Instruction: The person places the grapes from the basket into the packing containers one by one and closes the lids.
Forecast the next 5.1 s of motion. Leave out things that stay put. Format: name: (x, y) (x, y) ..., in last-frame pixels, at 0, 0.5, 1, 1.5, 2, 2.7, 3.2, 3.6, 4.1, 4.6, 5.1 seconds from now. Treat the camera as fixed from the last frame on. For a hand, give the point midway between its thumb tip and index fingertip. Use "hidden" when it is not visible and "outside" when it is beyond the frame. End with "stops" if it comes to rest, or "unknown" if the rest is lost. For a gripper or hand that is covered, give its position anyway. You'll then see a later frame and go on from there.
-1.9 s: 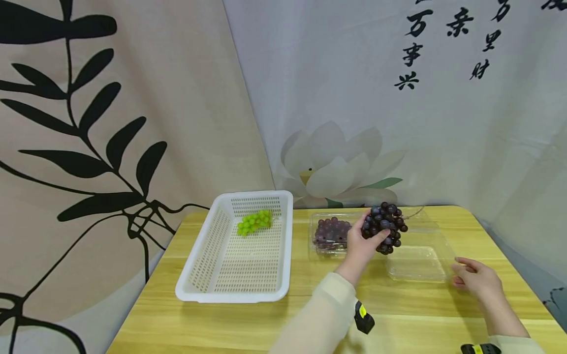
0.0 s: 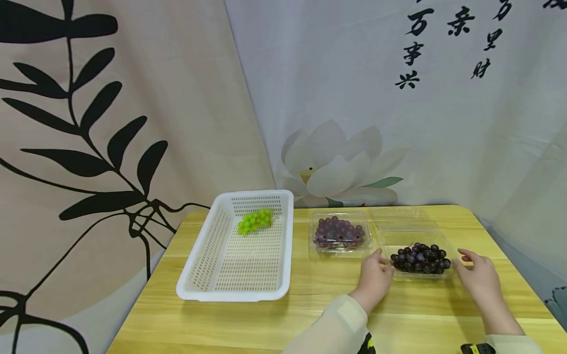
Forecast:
bunch of green grapes: (256, 221) (256, 221) (256, 221) (256, 221) (256, 221) (256, 221) (256, 221) (256, 221) (260, 218) (262, 227) (265, 229)
left hand: (382, 256) (383, 259) (383, 258) (382, 258) (381, 241) (289, 195) (257, 198) (251, 213) (253, 221) (256, 229) (258, 227)
right hand: (449, 254) (423, 257) (454, 251) (452, 260) stops

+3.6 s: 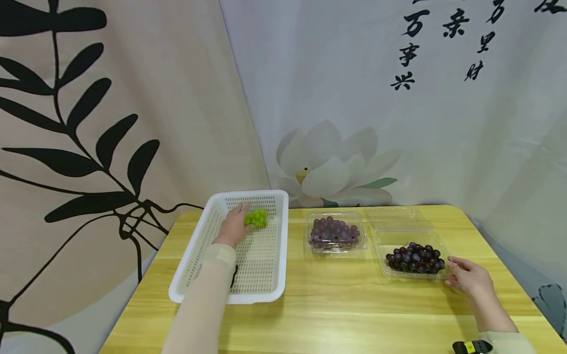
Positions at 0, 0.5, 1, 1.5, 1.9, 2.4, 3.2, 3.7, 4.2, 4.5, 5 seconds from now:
bunch of green grapes: (254, 219) (255, 220) (258, 229) (261, 231) (261, 228) (263, 215) (278, 201) (302, 202) (326, 206) (337, 204) (355, 200)
left hand: (246, 214) (248, 221) (251, 230) (252, 228) (251, 223) (249, 211) (261, 200) (284, 199) (307, 202) (316, 200) (334, 197)

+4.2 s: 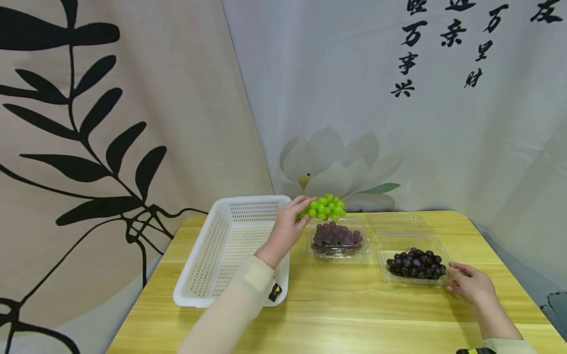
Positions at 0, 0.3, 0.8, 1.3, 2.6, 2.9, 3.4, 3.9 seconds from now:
bunch of green grapes: (325, 207) (335, 207) (353, 202) (370, 213) (397, 241) (402, 245) (402, 247) (396, 248)
left hand: (309, 206) (318, 204) (336, 201) (352, 212) (380, 240) (385, 244) (390, 249) (381, 255)

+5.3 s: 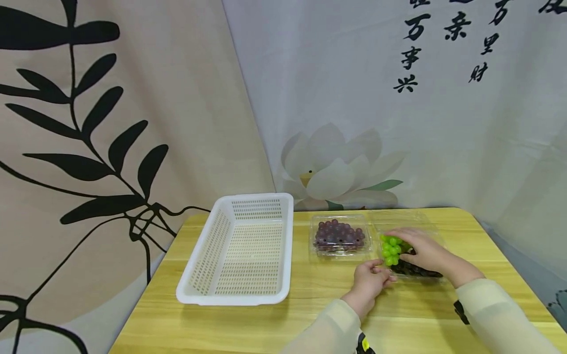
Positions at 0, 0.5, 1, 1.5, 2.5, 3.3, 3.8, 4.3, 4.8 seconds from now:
bunch of green grapes: (393, 249) (397, 241) (393, 248) (393, 251) (400, 247) (403, 249) stops
right hand: (386, 245) (392, 239) (391, 245) (389, 247) (398, 242) (403, 243) (434, 220) (438, 229) (438, 218)

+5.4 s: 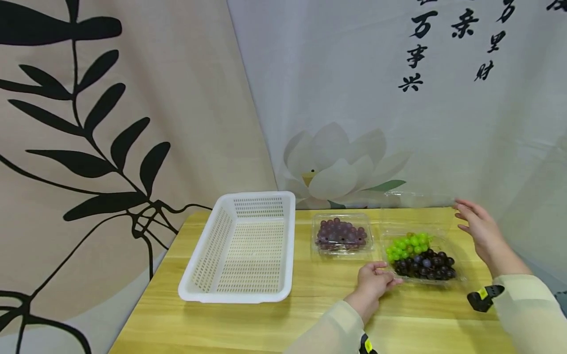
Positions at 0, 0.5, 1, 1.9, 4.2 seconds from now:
left hand: (386, 269) (386, 269) (386, 269) (380, 259) (387, 264)
right hand: (450, 201) (456, 213) (461, 236) (456, 276) (453, 281)

